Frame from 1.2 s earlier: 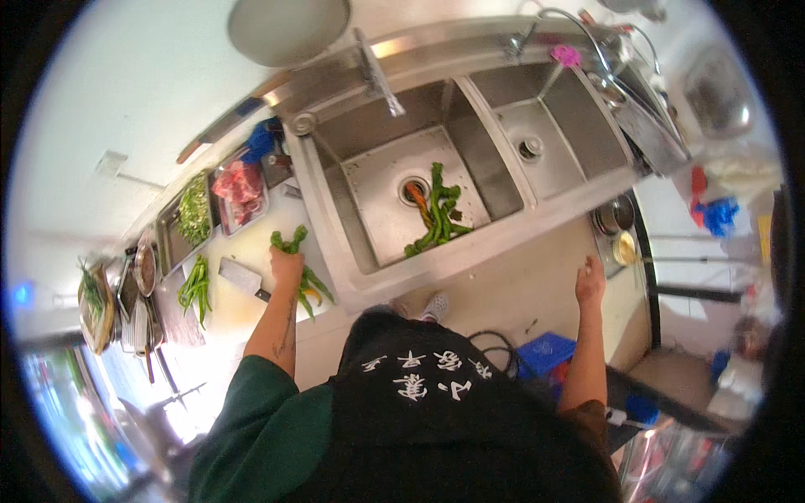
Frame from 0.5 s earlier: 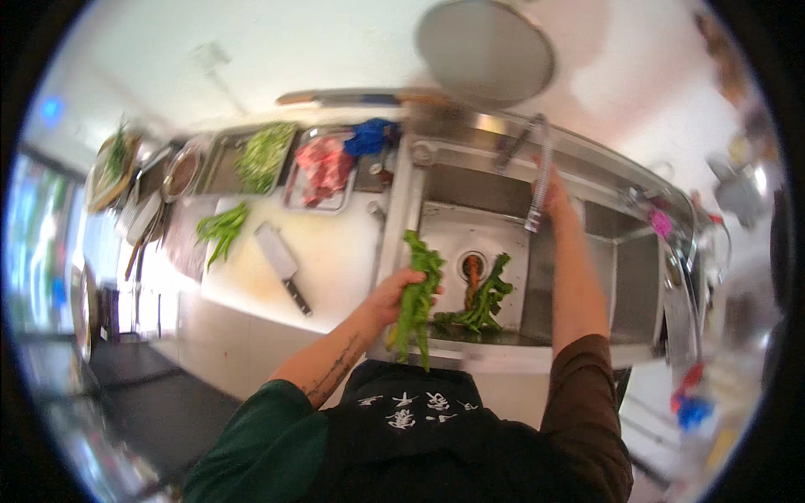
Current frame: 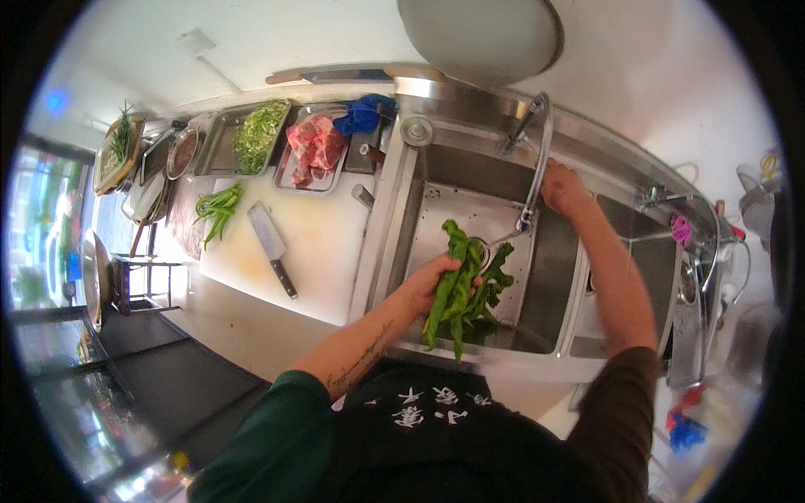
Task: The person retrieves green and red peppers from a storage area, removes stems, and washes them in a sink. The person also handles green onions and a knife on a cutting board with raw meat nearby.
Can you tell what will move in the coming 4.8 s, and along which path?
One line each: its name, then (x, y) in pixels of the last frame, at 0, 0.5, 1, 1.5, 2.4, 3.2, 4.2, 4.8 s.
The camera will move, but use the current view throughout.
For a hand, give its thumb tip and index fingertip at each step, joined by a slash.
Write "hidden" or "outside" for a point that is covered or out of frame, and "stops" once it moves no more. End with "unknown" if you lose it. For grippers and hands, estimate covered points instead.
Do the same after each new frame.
bunch of long green peppers: (457, 283) (499, 263) (490, 273) (494, 280) (501, 263) (502, 265) (439, 230) (322, 252)
bunch of orange-red and green peppers: (491, 283) (491, 283) (491, 283) (491, 283) (491, 283) (491, 283) (491, 283) (483, 268)
left hand: (457, 264)/(475, 261) (508, 258)/(503, 233) (394, 205)/(392, 210) (285, 201)/(284, 199) (509, 236)/(495, 226) (508, 223)/(508, 230) (444, 225)/(427, 212) (326, 248)/(295, 237)
right hand: (546, 189)/(541, 174) (491, 229)/(495, 225) (497, 241)/(506, 225) (503, 258)/(521, 244) (505, 217)/(511, 209) (506, 214)/(503, 211) (494, 304)/(502, 298) (478, 267)/(493, 270)

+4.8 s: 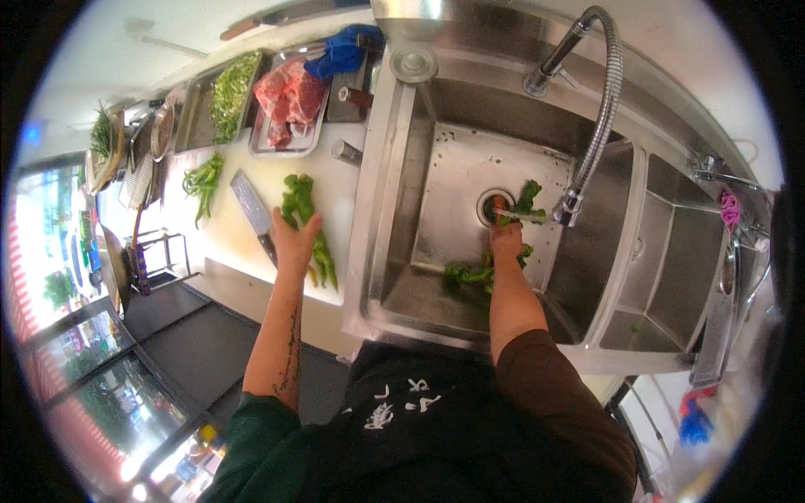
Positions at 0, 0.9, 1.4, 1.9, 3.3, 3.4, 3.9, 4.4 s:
bunch of orange-red and green peppers: (506, 224) (505, 228) (519, 237) (537, 190) (279, 214) (282, 219) (288, 224) (291, 226)
curly green peppers: (475, 272) (475, 272) (475, 272) (475, 272) (477, 245) (476, 245) (487, 266) (508, 227)
left hand: (314, 218)/(280, 208) (521, 187)/(522, 186) (546, 221)/(542, 196) (548, 151)/(542, 145) (312, 211)/(299, 200) (308, 214)/(288, 204) (303, 214)/(262, 202) (487, 198)/(481, 186)
right hand: (501, 221)/(518, 223) (517, 248)/(528, 224) (534, 217)/(544, 195) (549, 167)/(559, 149) (478, 266)/(471, 244) (478, 262)/(473, 245) (491, 279)/(488, 267) (502, 246)/(505, 220)

